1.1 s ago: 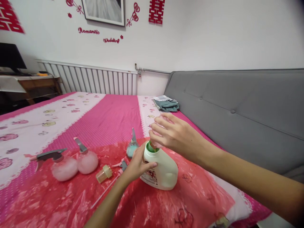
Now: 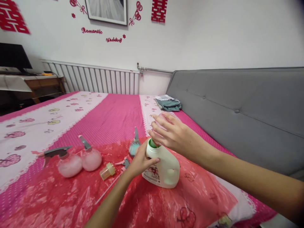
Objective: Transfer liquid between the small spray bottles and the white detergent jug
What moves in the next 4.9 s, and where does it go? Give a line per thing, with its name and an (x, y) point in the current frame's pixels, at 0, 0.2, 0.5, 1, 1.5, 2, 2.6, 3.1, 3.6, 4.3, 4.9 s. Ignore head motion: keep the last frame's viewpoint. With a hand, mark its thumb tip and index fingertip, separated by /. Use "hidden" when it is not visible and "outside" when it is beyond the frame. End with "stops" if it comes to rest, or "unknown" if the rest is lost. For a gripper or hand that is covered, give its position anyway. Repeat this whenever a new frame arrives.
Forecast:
clear pink spray bottle: (161, 127) (161, 126) (163, 125) (171, 130) (182, 142) (190, 175) (140, 206) (137, 203) stops
gray and pink spray head: (125, 164) (125, 164) (125, 164) (125, 164) (125, 164) (125, 164) (125, 164) (125, 164) (122, 158) (95, 172) (129, 181)
left hand: (161, 158)/(155, 140) (162, 159)/(156, 140) (162, 159)/(156, 140) (162, 159)/(156, 138) (161, 163)/(157, 141) (128, 162)/(126, 150) (106, 175)/(105, 168) (118, 174)/(120, 171) (122, 165)/(123, 162) (113, 173)/(112, 165) (132, 188)/(133, 180)
right hand: (160, 133)/(151, 129) (162, 134)/(152, 129) (165, 132)/(156, 129) (178, 133)/(162, 127) (176, 151)/(182, 133) (185, 187)/(188, 160) (133, 217)/(144, 189) (133, 212)/(142, 187) (133, 214)/(142, 188) (133, 212)/(143, 188) (131, 210)/(141, 187)

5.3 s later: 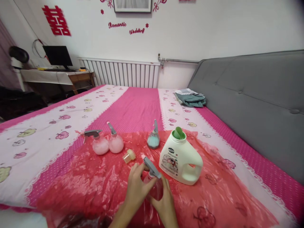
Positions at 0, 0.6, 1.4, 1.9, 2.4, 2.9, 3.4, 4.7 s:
clear pink spray bottle: (155, 187) (156, 188) (145, 207) (150, 196) (144, 214) (153, 197) (156, 195) (133, 140)
gray and pink spray head: (151, 167) (152, 163) (148, 167) (151, 161) (144, 175) (148, 162) (157, 158) (135, 127)
left hand: (153, 175)/(152, 174) (156, 171)/(159, 166) (142, 176)/(153, 181) (145, 165)/(146, 165) (143, 177)/(154, 175) (150, 173)/(154, 165) unknown
right hand: (149, 191)/(158, 174) (149, 194)/(157, 170) (142, 223)/(142, 185) (146, 199)/(154, 174) outside/(135, 199) (148, 199)/(157, 176) (150, 193)/(158, 176) unknown

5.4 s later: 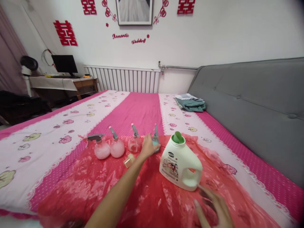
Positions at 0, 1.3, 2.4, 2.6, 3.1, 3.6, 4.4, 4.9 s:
clear teal spray bottle: (155, 145) (145, 176) (151, 187) (154, 186) (152, 189) (156, 184) (154, 192) (155, 190)
gray and green spray head: (156, 132) (147, 153) (150, 168) (156, 165) (153, 169) (154, 167) (155, 169) (113, 148)
left hand: (159, 143)/(154, 134) (149, 162)/(152, 159) (157, 172)/(153, 171) (158, 178)/(156, 169) (153, 176)/(158, 173) (157, 173)/(159, 171) (155, 173)/(152, 155) (125, 145)/(120, 143)

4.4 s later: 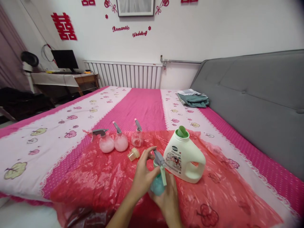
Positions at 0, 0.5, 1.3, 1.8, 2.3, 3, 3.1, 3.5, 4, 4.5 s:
clear teal spray bottle: (158, 182) (159, 181) (181, 182) (188, 177) (208, 156) (201, 136) (201, 136) (200, 134) (200, 134) (205, 127)
gray and green spray head: (160, 161) (120, 139) (124, 169) (127, 166) stops
left hand: (159, 165)/(156, 148) (130, 137)/(124, 137) (120, 166)/(126, 160) (121, 163)/(123, 161) (175, 168)/(162, 144) (180, 144)/(177, 133) stops
right hand: (152, 186)/(159, 170) (154, 185)/(161, 169) (171, 183)/(184, 167) (177, 178)/(190, 164) (194, 159)/(207, 142) (198, 145)/(196, 127) (198, 146)/(196, 127) (205, 142)/(197, 125) (207, 134)/(196, 125) (204, 128)/(195, 127)

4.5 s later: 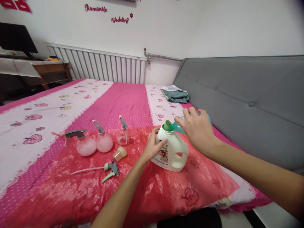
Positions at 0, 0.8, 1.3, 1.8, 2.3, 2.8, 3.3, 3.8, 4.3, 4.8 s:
clear teal spray bottle: (189, 122) (189, 118) (182, 112) (181, 110) (184, 105) (187, 102) (184, 108) (185, 110) (184, 128) (199, 142)
left hand: (167, 139)/(162, 129) (167, 138)/(162, 128) (167, 139)/(162, 129) (167, 139)/(162, 129) (167, 138)/(163, 128) (167, 138)/(162, 129) (166, 139)/(161, 129) (168, 144)/(160, 127) (167, 143)/(159, 126) (150, 144)/(145, 132)
right hand: (188, 123)/(180, 122) (184, 121)/(175, 117) (179, 119)/(171, 117) (179, 116)/(172, 116) (179, 114)/(172, 114) (183, 108)/(176, 109) (178, 113)/(173, 113) (178, 115)/(173, 114) (183, 139)/(177, 114) (195, 138)/(194, 128)

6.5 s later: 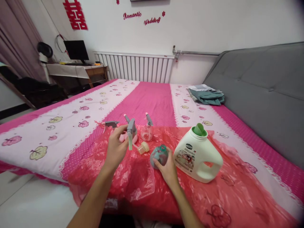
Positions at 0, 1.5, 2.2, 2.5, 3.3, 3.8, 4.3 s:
gray and green spray head: (131, 131) (157, 143) (157, 146) (158, 146) (159, 145) (160, 148) (162, 145)
left hand: (133, 132)/(134, 127) (154, 145)/(153, 142) (156, 147)/(157, 143) (163, 150)/(162, 145) (159, 150)/(159, 147) (160, 155)/(159, 146) (160, 160)/(158, 146)
right hand: (155, 158)/(164, 147) (152, 162)/(157, 148) unknown

